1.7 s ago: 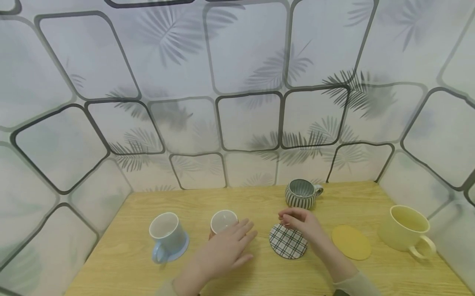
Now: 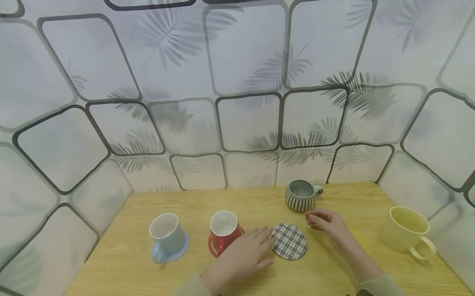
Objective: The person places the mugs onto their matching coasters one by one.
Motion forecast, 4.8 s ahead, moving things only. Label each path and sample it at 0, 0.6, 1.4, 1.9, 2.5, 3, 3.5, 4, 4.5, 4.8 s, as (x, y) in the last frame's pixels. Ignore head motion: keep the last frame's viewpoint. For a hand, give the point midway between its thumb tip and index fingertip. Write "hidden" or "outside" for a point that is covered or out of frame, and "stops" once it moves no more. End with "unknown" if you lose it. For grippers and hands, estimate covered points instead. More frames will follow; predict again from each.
left hand: (275, 248) (277, 242) (277, 238) stops
right hand: (307, 214) (314, 211) (323, 202) (325, 200) (325, 194) (328, 188) (324, 187) (320, 188) stops

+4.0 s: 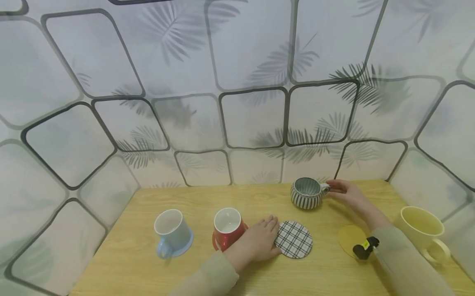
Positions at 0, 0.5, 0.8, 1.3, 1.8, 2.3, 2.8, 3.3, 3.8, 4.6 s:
right hand: (327, 187) (324, 187) (324, 187) (323, 193) (323, 196) (322, 196) (321, 198) (326, 194) (328, 198) (325, 212)

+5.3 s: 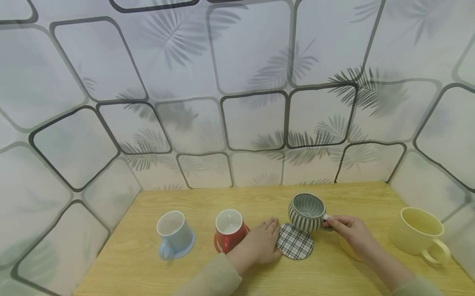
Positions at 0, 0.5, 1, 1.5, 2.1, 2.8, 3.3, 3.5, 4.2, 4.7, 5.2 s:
black and white striped mug: (307, 212) (304, 220) (302, 226) (301, 229) (297, 230) stops
right hand: (325, 222) (323, 229) (320, 236) (316, 241) (308, 248) (301, 252) stops

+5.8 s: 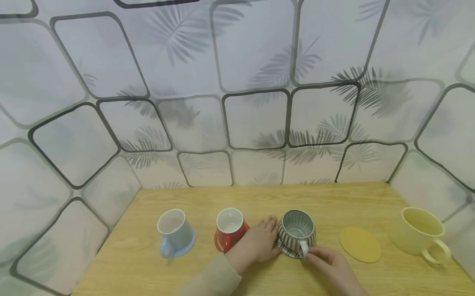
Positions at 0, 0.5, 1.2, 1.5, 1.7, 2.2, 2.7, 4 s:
right hand: (305, 252) (309, 252) (315, 247) (321, 243) (325, 240) (338, 233) (353, 229) (403, 231)

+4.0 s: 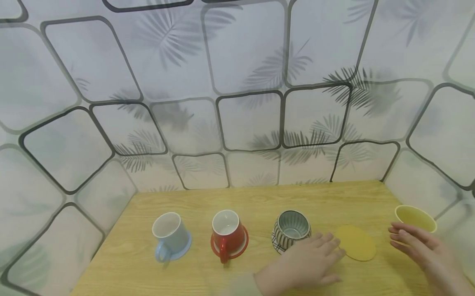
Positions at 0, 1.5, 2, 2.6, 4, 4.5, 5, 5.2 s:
left hand: (343, 266) (355, 264) (357, 257) (355, 248) unknown
right hand: (396, 228) (431, 231) (441, 231) (451, 234) (446, 237) unknown

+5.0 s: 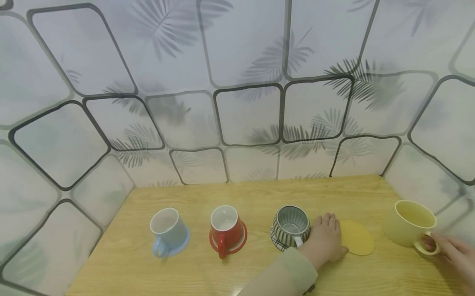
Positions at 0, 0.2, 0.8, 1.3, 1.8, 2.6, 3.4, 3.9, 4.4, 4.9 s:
large yellow mug: (410, 224) (410, 224) (409, 224) (409, 224) (409, 223) (407, 223) (403, 220) (395, 218) (388, 221) (377, 222)
right hand: (429, 235) (428, 234) (426, 235) (424, 236) (425, 236) (422, 234) (414, 233) (406, 233) (401, 235) (388, 236)

